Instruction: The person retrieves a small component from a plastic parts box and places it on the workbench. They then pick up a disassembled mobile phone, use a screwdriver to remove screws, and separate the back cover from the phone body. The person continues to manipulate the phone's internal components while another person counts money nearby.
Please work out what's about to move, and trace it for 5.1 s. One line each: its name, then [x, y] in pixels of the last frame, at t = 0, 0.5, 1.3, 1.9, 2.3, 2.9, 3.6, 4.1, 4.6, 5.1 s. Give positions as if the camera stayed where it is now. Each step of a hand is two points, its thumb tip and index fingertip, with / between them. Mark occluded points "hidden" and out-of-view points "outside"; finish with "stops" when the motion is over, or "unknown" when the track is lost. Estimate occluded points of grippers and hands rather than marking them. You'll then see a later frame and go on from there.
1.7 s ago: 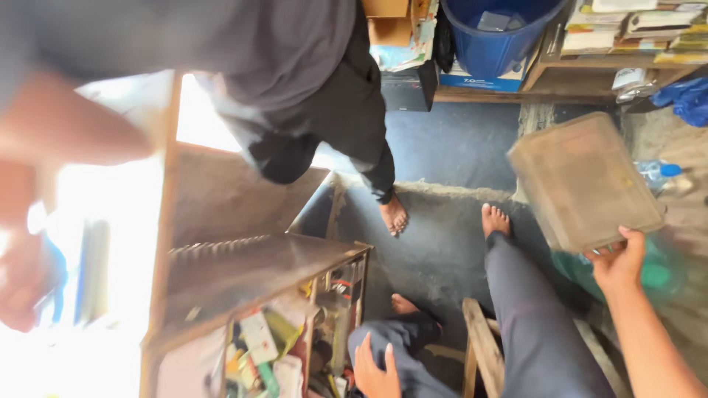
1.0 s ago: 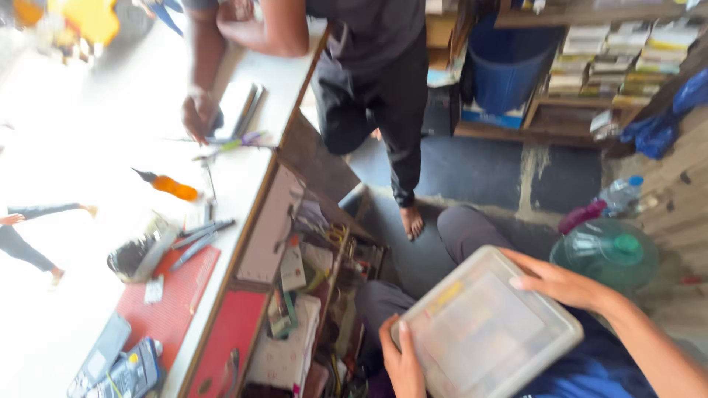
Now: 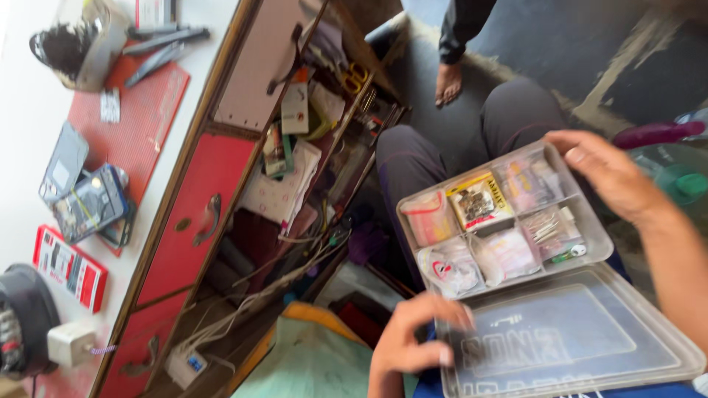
clear zip bag with red seal: [504, 254] [504, 254] [498, 262] [515, 249] [488, 183] [449, 196] [449, 182] [467, 187] [468, 194] [415, 251]
left hand: [448, 347]/[455, 324] [429, 257]/[417, 242] [441, 260]/[428, 242] [423, 270]/[428, 245] [429, 240]/[413, 221] [447, 201]/[454, 195] [483, 217]/[474, 213] [422, 195]/[420, 186] [399, 197]/[409, 191] [385, 204]/[372, 195]
right hand: [573, 152]/[552, 138] [503, 247]/[489, 229] [521, 263]/[485, 269] [552, 238]/[541, 237] [516, 157]/[518, 147] [470, 200]/[461, 184] [480, 206]/[465, 164] [485, 201]/[468, 171] [481, 202]/[469, 167] [509, 169]/[499, 156]

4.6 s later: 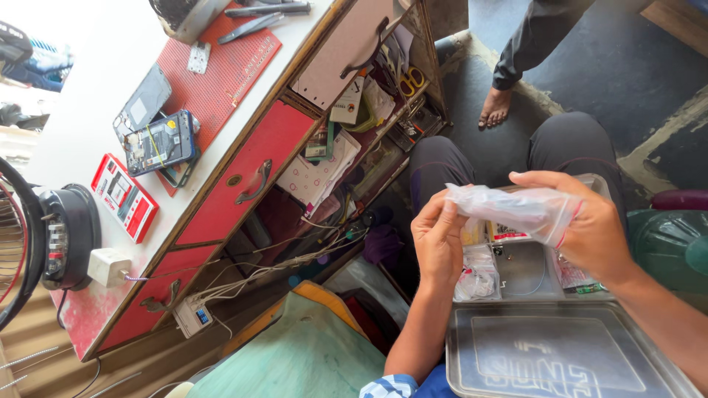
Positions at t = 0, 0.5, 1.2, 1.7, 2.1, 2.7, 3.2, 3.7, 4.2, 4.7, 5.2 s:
clear zip bag with red seal: [514, 210] [448, 255] [495, 279] [495, 282] [491, 281] [477, 293] [497, 294] [483, 293] [466, 281] [462, 272] [460, 283]
stack of small parts packets: hidden [541, 186] [507, 228] [509, 231] [503, 238] [507, 261] [512, 264] [518, 267] stops
purple packet with yellow lettering: hidden hidden hidden [507, 230] [505, 224] [545, 218] [571, 206] [563, 202] [463, 204] [453, 203] [471, 207]
left hand: [443, 201]/[454, 198] [428, 205]/[416, 195] [487, 224]/[491, 196] [494, 225]/[494, 203] [496, 230]/[490, 206] [509, 259]/[505, 238] [519, 254]/[527, 238] [522, 245]/[510, 223] [466, 211]/[468, 211] [460, 205]/[456, 205] [474, 219]/[471, 216]
right hand: [525, 220]/[520, 185] [555, 197]/[547, 183] [542, 231]/[521, 201] [545, 209]/[548, 185] [529, 239]/[525, 212] [587, 196]/[575, 198] [611, 197]/[602, 200] [605, 190]/[593, 190] [485, 229]/[483, 206] [483, 215]/[473, 194] [491, 205]/[488, 196]

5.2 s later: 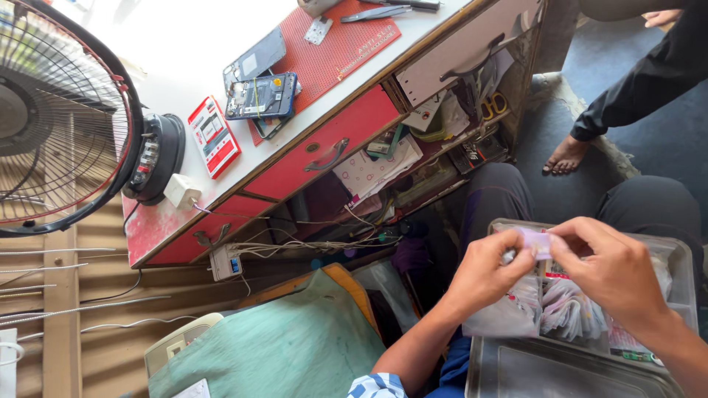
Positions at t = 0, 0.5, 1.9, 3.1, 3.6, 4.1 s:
purple packet with yellow lettering: [533, 242] [523, 223] [555, 241] [514, 250] [507, 246] [500, 246]
left hand: [535, 254]/[531, 250] [551, 252]/[543, 253] [521, 238]/[518, 233] [544, 291]/[550, 235] [536, 283]/[534, 234] [513, 261]/[521, 231]
right hand: [555, 246]/[553, 236] [549, 254]/[541, 241] [592, 234]/[570, 226] [555, 251]/[529, 246] [568, 256]/[535, 244] [558, 257]/[534, 246]

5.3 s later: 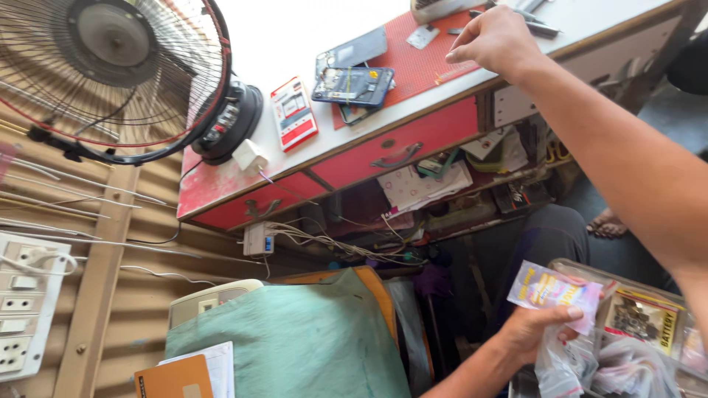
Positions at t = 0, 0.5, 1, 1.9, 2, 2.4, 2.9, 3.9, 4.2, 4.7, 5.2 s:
clear zip bag with red seal: [559, 365] [559, 359] [557, 357] [558, 356] [557, 355] [557, 355] [556, 355] [567, 371] [567, 366] [576, 364] [569, 367]
purple packet with yellow lettering: [554, 295] [555, 297] [552, 295] [552, 294] [551, 294] [551, 294] [548, 292] [548, 299] [561, 293] [637, 326] [614, 339]
left hand: [578, 318]/[586, 302] [574, 320]/[577, 298] [572, 316]/[574, 293] [572, 311]/[574, 287] [573, 311]/[575, 288] [574, 311]/[575, 290] [568, 311]/[580, 298] [568, 298]/[582, 295] [569, 298]/[578, 292] [607, 332]/[586, 329] [608, 334]/[591, 334]
right hand: [446, 59]/[456, 50] [480, 24]/[458, 18] [476, 18]/[462, 16] outside outside [463, 48]/[468, 33] [551, 19]/[547, 32] [588, 325]/[585, 326] [598, 315]/[590, 316] [644, 332]/[657, 335] [625, 348]/[649, 351]

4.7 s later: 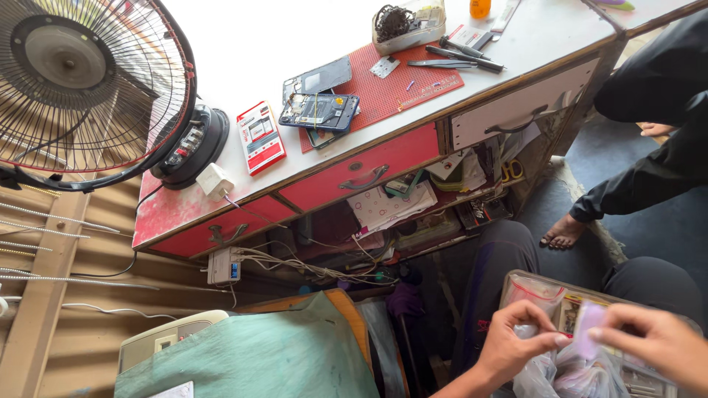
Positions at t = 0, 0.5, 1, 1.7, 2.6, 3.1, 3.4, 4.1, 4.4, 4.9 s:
purple packet with yellow lettering: [587, 329] [569, 344] [584, 335] [584, 342] [578, 315] [580, 316] [579, 316] [574, 313] [578, 320] [580, 324]
left hand: [562, 338]/[544, 336] [563, 339]/[549, 341] [589, 356]/[571, 346] [601, 366]/[591, 333] [592, 337]/[570, 293] [595, 340]/[574, 294] [593, 340]/[569, 294] [579, 329]/[563, 296] [565, 316]/[559, 306] [570, 324]/[567, 315]
right hand: [594, 335]/[605, 337] [579, 351]/[600, 352] [581, 342]/[590, 335] [591, 339]/[586, 330] [582, 324]/[563, 303] [590, 329]/[573, 308] [599, 332]/[571, 306] [594, 324]/[591, 312] [587, 332]/[588, 317] [585, 334]/[590, 318]

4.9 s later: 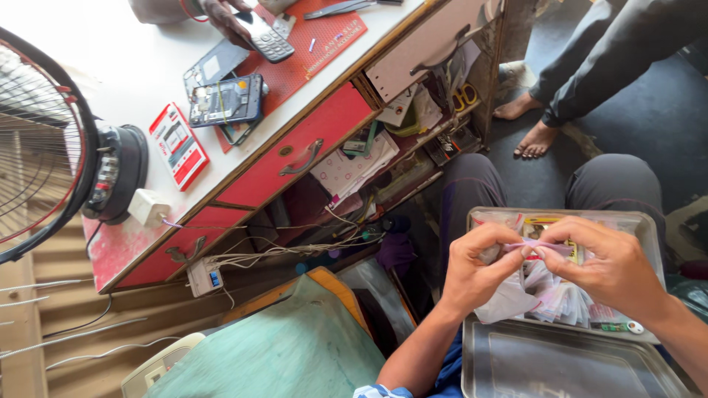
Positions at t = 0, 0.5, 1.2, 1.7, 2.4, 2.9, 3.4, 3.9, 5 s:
clear zip bag with red seal: [504, 296] [498, 292] [490, 276] [474, 298] [501, 337] [468, 315] [468, 313] [488, 310] [511, 317]
purple packet with yellow lettering: [535, 249] [539, 249] [552, 239] [593, 244] [549, 279] [546, 291] [552, 278] [586, 268] [611, 286]
left hand: [525, 251]/[522, 243] [522, 251]/[521, 247] [458, 222]/[449, 200] [486, 242]/[483, 221] [553, 326]/[551, 297] [499, 281]/[489, 271] [500, 278]/[491, 268] [526, 289]/[519, 267] [573, 340]/[559, 294]
right hand: [543, 256]/[545, 240] [556, 249]/[551, 237] [565, 224]/[559, 219] [604, 233]/[603, 214] [566, 295]/[549, 271] [559, 331]/[542, 280] [568, 295]/[553, 264] [605, 264]/[587, 249] [628, 278]/[605, 257]

